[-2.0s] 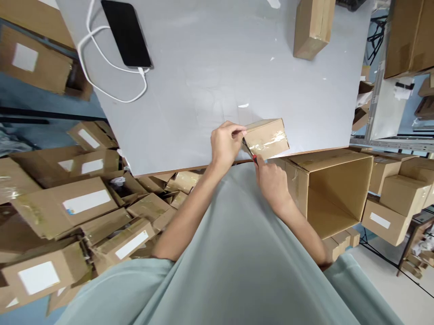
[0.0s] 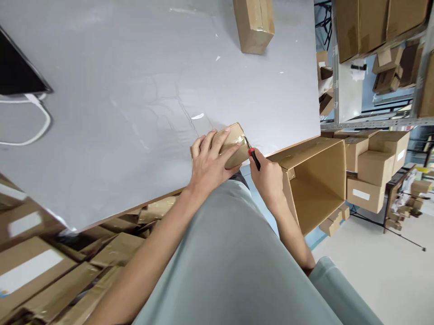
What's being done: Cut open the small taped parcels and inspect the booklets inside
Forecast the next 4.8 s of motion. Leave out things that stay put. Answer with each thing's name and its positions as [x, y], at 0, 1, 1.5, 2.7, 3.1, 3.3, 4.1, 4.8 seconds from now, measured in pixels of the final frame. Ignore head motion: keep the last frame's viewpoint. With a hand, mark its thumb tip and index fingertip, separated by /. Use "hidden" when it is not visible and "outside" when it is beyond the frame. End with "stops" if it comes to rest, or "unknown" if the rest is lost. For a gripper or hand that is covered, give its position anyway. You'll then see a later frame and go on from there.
small taped cardboard box: [229, 146] [229, 149] [229, 153] [233, 145] [229, 143] [230, 145] [239, 140] [235, 141]
red and black utility knife: [254, 156] [247, 153] [257, 172] [259, 164] [273, 129] [268, 127] [269, 150] [265, 153]
left hand: [241, 164]/[243, 147] [235, 170]/[238, 153] [242, 177]/[247, 163] [241, 160]/[243, 148] [238, 161]/[241, 145] [240, 161]/[241, 144] [256, 153]/[253, 141] [251, 154]/[252, 142]
right hand: [252, 158]/[252, 151] [252, 165]/[250, 152] [262, 177]/[260, 170] [261, 170]/[260, 164] [275, 133]/[273, 132] [270, 132]/[268, 130] [272, 153]/[265, 150] [265, 156]/[264, 155]

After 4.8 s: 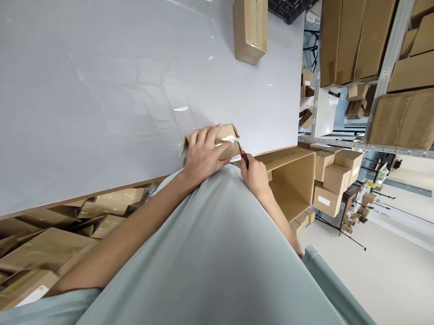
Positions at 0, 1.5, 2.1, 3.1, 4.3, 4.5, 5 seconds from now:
small taped cardboard box: [217, 143] [216, 145] [215, 147] [190, 144] [202, 133] [203, 133] [204, 130]
red and black utility knife: [244, 157] [255, 142] [245, 135] [250, 141] stops
left hand: [230, 156]/[233, 145] [223, 167]/[213, 125] [209, 168]/[175, 139] [144, 150]/[131, 134] [175, 152]/[176, 140] [183, 152]/[186, 136] [207, 134]/[200, 133]
right hand: [243, 160]/[242, 159] [253, 147]/[255, 145] [241, 138]/[240, 134] [223, 142]/[220, 140] unknown

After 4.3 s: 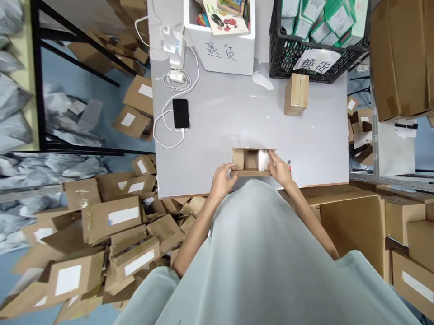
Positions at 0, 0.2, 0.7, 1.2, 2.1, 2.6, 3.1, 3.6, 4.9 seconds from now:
small taped cardboard box: [252, 162] [251, 162] [248, 160] [261, 154] [249, 155] stops
white foam wrapping sleeve: [263, 160] [263, 160] [260, 162] [258, 159] [261, 161] [254, 167] [262, 143] [260, 148] [265, 181]
small pink booklet: hidden hidden hidden [254, 157] [271, 161] [271, 167] [272, 165] [269, 170] [267, 182]
left hand: [236, 174]/[238, 166] [240, 174]/[244, 164] [257, 163]/[253, 163] [238, 169]/[238, 171] [212, 169]/[207, 154] [261, 174]/[261, 169] [257, 184]/[268, 184] [251, 170]/[255, 160] [252, 184]/[250, 177]

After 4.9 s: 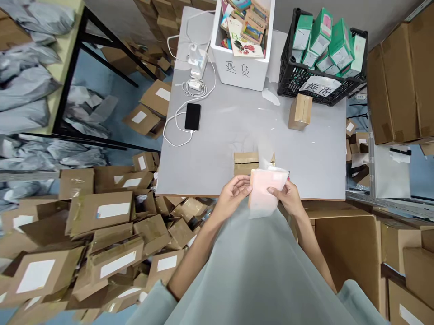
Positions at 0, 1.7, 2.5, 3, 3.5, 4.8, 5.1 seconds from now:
white foam wrapping sleeve: [266, 185] [301, 192] [297, 188] [280, 188] [276, 177] [261, 155] [260, 153]
small pink booklet: [266, 189] [217, 165] stops
left hand: [253, 186]/[251, 180] [279, 190]/[274, 154] [291, 183]/[281, 182] [281, 172]/[272, 169] [266, 184]/[266, 179] [250, 174]/[252, 178] [251, 178]/[252, 182]
right hand: [268, 189]/[269, 180] [305, 183]/[305, 182] [320, 173]/[319, 172] [273, 194]/[275, 177] [274, 184]/[275, 175] [264, 163]/[261, 153] [265, 159]/[262, 151]

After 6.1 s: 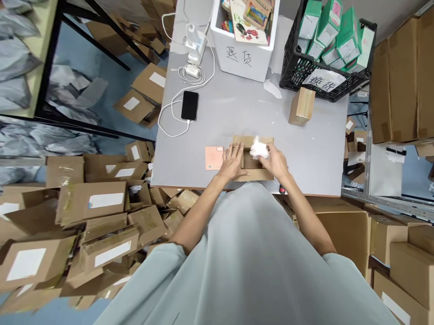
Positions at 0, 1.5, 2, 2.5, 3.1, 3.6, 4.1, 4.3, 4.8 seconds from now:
small pink booklet: [214, 158] [218, 149] [245, 160] [262, 177] [258, 163] [261, 165] [264, 174] [265, 177] [266, 179]
left hand: [248, 175]/[243, 143] [213, 151]/[212, 151] [233, 169]/[243, 173] [258, 173]/[257, 175] [250, 158]/[247, 161] [254, 160]/[249, 163] [258, 171]/[254, 173] [258, 170]/[254, 172] [259, 173]/[263, 174]
right hand: [261, 154]/[262, 147] [258, 171]/[257, 169] [263, 162]/[259, 161] [275, 169]/[269, 169] [266, 169]/[264, 178] [269, 173]/[267, 183] [271, 187]/[272, 188] [276, 188]/[274, 183] [277, 182]/[272, 181]

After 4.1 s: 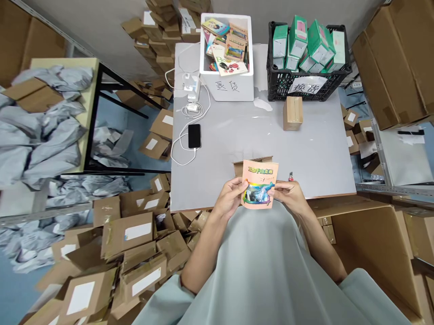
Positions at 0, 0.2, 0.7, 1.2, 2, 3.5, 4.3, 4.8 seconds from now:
small pink booklet: [259, 184] [261, 187] [261, 188] [259, 186] [250, 181] [259, 184] [263, 177] [257, 183]
left hand: [250, 183]/[251, 184] [251, 181]/[252, 183] [252, 184]/[259, 184] [259, 179]/[257, 182] [248, 181]/[245, 185] [265, 196]/[259, 184] [266, 191]/[263, 181] [249, 178]/[251, 174]
right hand: [266, 195]/[269, 196] [270, 195]/[270, 191] [270, 189]/[269, 189] [257, 194]/[261, 194] [259, 200]/[254, 202] [266, 200]/[262, 189] [270, 193]/[267, 179] [268, 183]/[267, 182]

